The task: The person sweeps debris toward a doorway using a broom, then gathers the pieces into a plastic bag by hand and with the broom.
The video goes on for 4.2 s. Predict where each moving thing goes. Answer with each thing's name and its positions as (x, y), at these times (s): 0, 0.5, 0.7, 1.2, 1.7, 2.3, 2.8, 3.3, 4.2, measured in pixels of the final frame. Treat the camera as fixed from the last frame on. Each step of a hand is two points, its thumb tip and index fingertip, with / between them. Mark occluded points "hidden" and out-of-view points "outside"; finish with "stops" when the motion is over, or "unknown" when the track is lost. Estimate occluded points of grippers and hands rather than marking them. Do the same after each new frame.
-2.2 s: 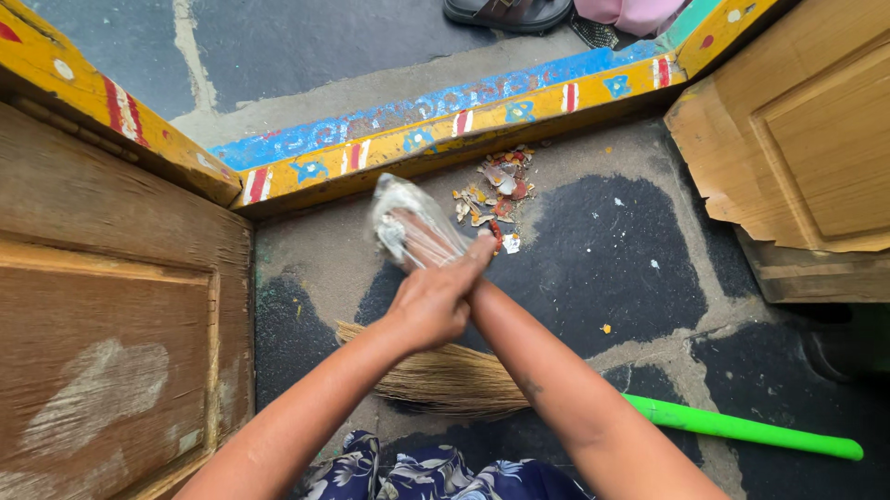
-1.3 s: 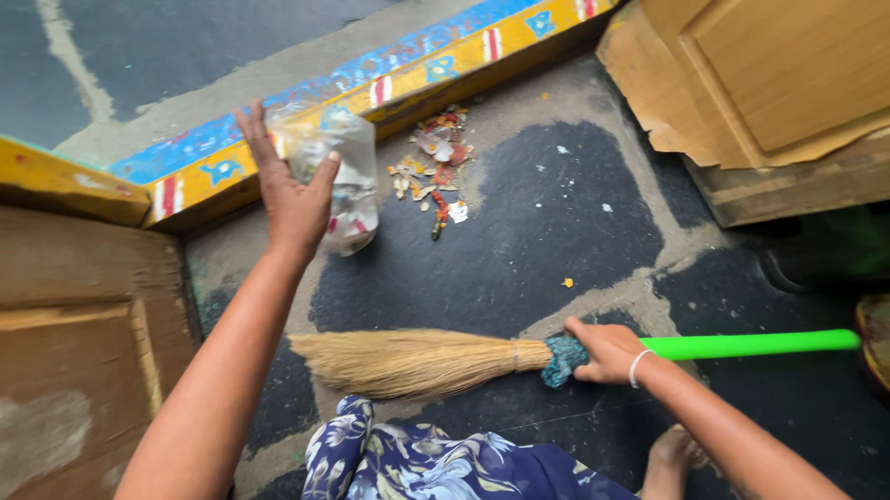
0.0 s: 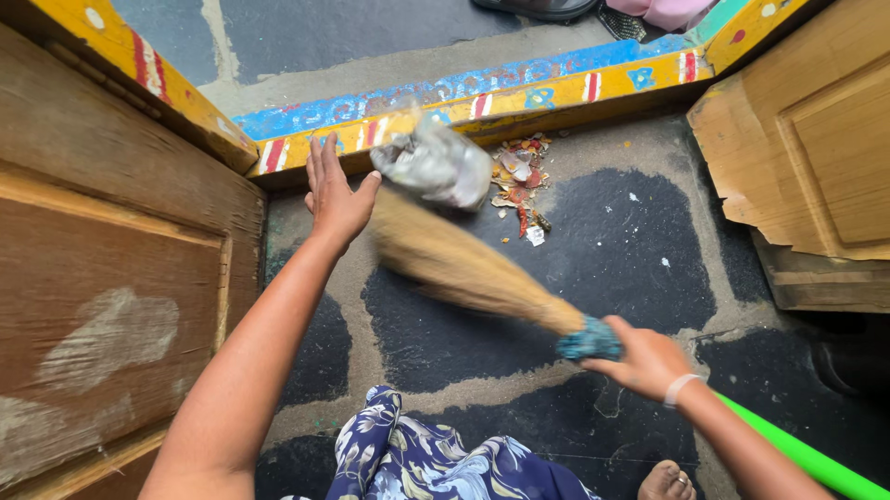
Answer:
straw broom with green handle: (584, 336) (656, 295) (629, 322) (580, 311) (512, 318) (640, 342) (841, 321) (605, 316) (525, 371)
clear plastic bag of waste: (437, 165) (497, 149) (508, 146) stops
left hand: (377, 176)/(326, 133) (381, 183)/(349, 142) (393, 162)/(362, 124) (416, 97)/(408, 102) (412, 83)/(398, 110) (408, 91)/(399, 91) (371, 20)/(374, 17) (559, 368)/(548, 327) (514, 389)/(471, 372)
right hand: (584, 367)/(601, 329) (654, 327)/(679, 307) (628, 361)/(646, 333) (585, 362)/(600, 335) (511, 364)/(525, 339) (626, 383)/(640, 362) (717, 310)/(715, 295) (698, 379)/(665, 333) (874, 274)/(856, 261)

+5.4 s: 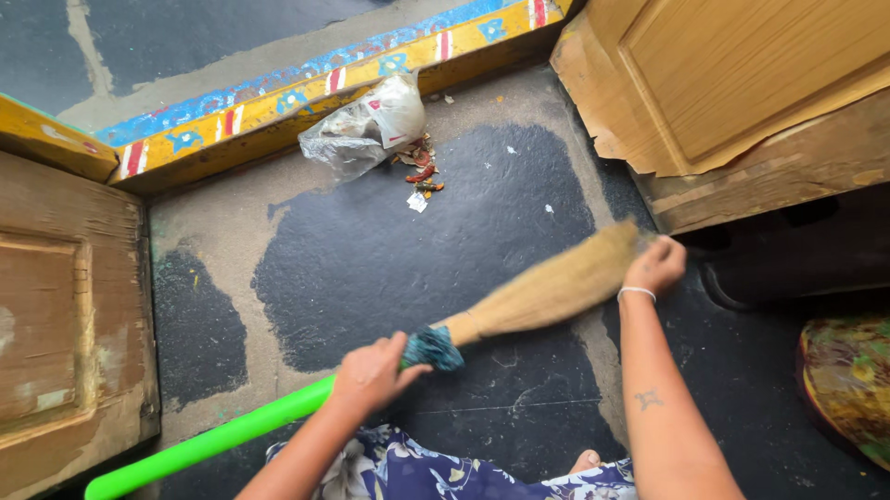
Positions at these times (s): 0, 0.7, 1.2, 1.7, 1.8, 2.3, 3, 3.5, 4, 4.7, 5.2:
straw broom with green handle: (434, 346) (424, 210) (408, 265) (427, 207) (404, 221) (442, 239) (433, 222) (423, 250) (408, 201) (432, 271) (416, 276)
left hand: (427, 366)/(395, 347) (430, 227)/(397, 235) (409, 287)/(376, 295) (431, 223)/(401, 234) (406, 237)/(375, 247) (447, 256)/(414, 255) (436, 239)/(403, 240) (424, 269)/(390, 270) (414, 217)/(381, 226) (434, 289)/(401, 284) (415, 297)/(383, 291)
right hand: (665, 238)/(660, 237) (648, 244)/(663, 257) (647, 242)/(661, 257) (645, 244)/(665, 256) (642, 244)/(663, 255) stops

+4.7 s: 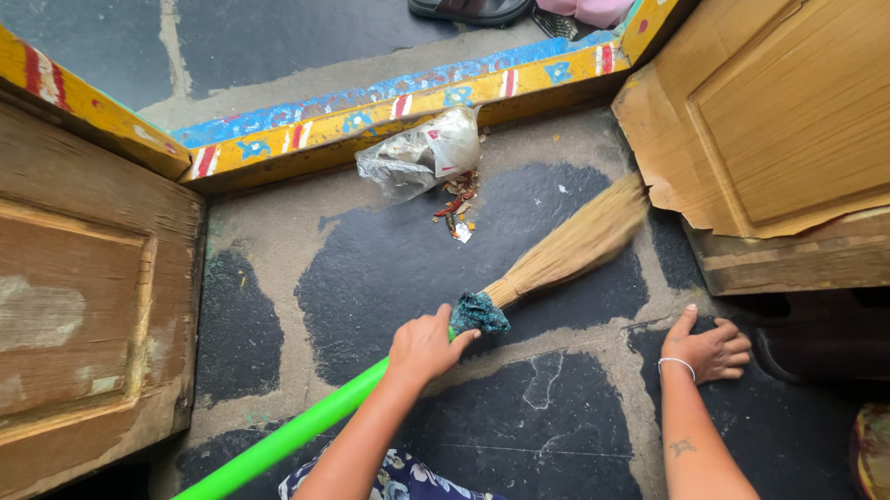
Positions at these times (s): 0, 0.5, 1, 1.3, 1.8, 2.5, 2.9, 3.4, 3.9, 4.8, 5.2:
straw broom with green handle: (477, 312) (461, 316) (461, 258) (505, 303) (495, 234) (442, 276) (473, 269) (414, 268) (422, 324) (360, 305) (397, 317)
left hand: (478, 332)/(443, 321) (458, 338)/(426, 325) (461, 279)/(426, 278) (500, 318)/(470, 301) (496, 252)/(463, 237) (443, 296)/(403, 299) (476, 288)/(440, 284) (418, 287)/(381, 288) (422, 351)/(382, 331) (362, 326)/(329, 323) (392, 337)/(363, 320)
right hand: (688, 311)/(715, 327) (688, 311)/(715, 328) (688, 306)/(715, 325) (687, 304)/(713, 323) (688, 306)/(716, 324) (656, 304)/(677, 308) (607, 269)/(630, 276) (605, 259)/(635, 272) (582, 281)/(609, 281) (592, 302)/(626, 307) (590, 300)/(625, 306)

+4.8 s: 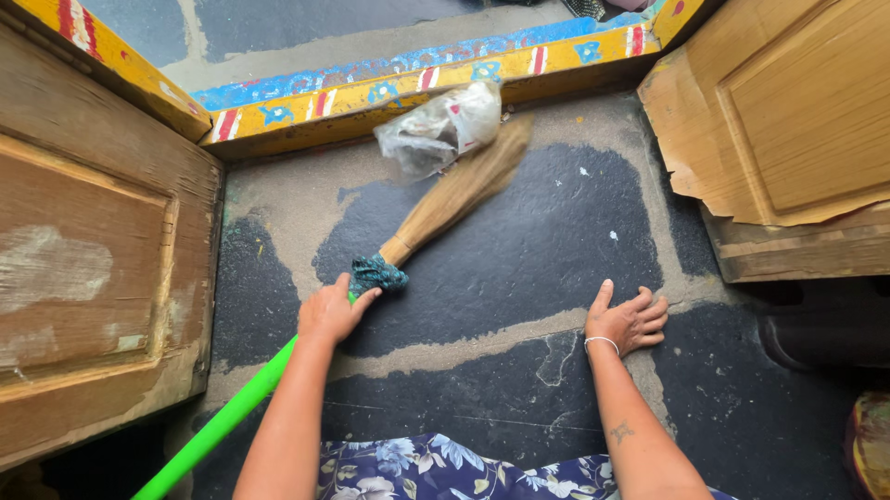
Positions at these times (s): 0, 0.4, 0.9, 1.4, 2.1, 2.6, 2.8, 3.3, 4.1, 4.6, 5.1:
straw broom with green handle: (378, 272) (415, 284) (419, 269) (442, 271) (475, 216) (456, 260) (454, 253) (528, 101) (607, 366) (546, 377) (498, 369)
left hand: (380, 292)/(346, 289) (410, 303)/(381, 286) (424, 292)/(392, 285) (446, 296)/(412, 295) (477, 229)/(441, 232) (456, 282)/(420, 280) (453, 277)/(414, 263) (527, 132)/(530, 135) (354, 260)/(331, 246) (325, 243)/(309, 228) (208, 317)/(195, 295)
right hand: (608, 282)/(642, 289) (605, 281)/(640, 288) (605, 279)/(641, 286) (605, 279)/(642, 285) (602, 280)/(642, 285) (599, 277)/(640, 283) (596, 275)/(642, 278) (519, 226)/(495, 200) (642, 383)/(669, 360) (570, 390)/(593, 355) (516, 393)/(527, 346)

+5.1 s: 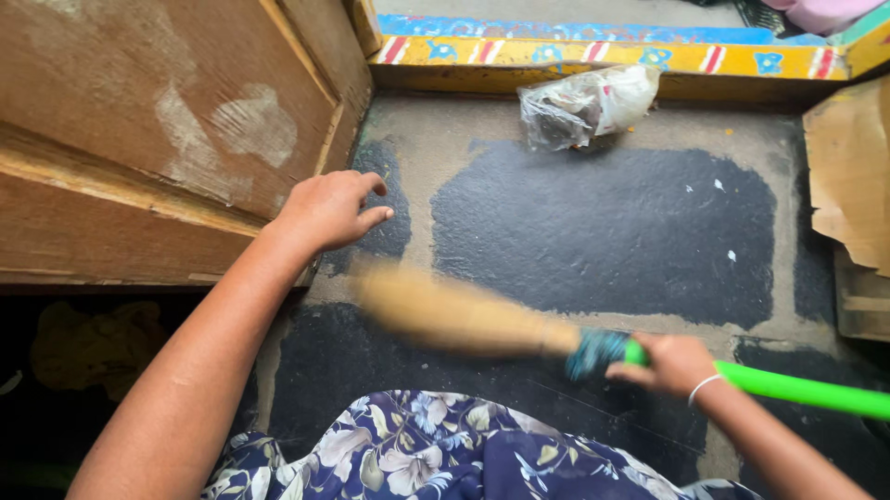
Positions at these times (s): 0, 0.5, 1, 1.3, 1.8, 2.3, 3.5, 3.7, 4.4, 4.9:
straw broom with green handle: (595, 350) (580, 272) (552, 261) (510, 262) (588, 254) (514, 241) (690, 261) (704, 283) (703, 284) (527, 228)
clear plastic bag of waste: (587, 106) (587, 106) (587, 106) (587, 106) (587, 106) (587, 106) (695, 119) (709, 109) stops
left hand: (390, 212)/(379, 191) (429, 154)/(421, 128) (458, 61)/(448, 50) (447, 74)/(438, 67) (451, 90)/(445, 81) (449, 73)/(447, 59) (435, 73)/(436, 63) (436, 80)/(436, 70) (412, 84)/(414, 74) (409, 67)/(410, 58)
right hand: (612, 375)/(628, 338) (587, 302)/(623, 303) (560, 295)/(599, 297) (515, 280)/(543, 270) (585, 271)/(620, 272) (517, 259)/(549, 259) (686, 280)/(729, 289) (698, 305)/(742, 316) (699, 306)/(736, 319) (528, 243)/(563, 239)

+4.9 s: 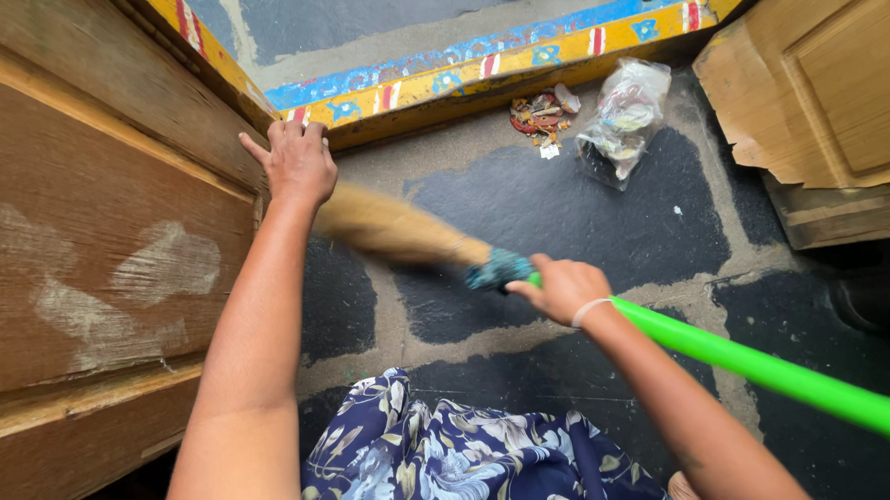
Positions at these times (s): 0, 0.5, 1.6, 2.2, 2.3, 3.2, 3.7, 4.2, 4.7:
straw broom with green handle: (501, 269) (525, 303) (714, 272) (689, 246) (652, 268) (611, 231) (595, 319) (637, 331) (680, 282)
left hand: (323, 149)/(320, 139) (337, 151)/(333, 141) (345, 151)/(346, 142) (339, 153)/(338, 143) (333, 151)/(327, 138) (350, 152)/(350, 139) (355, 152)/(355, 140) (355, 153)/(358, 143) (347, 162)/(350, 152)
right hand: (508, 286)/(538, 267) (540, 328)/(566, 304) (735, 307)/(763, 288) (681, 285)/(741, 271) (650, 296)/(701, 279) (606, 250)/(654, 241) (602, 336)/(629, 308) (648, 361)/(677, 328) (687, 319)/(723, 298)

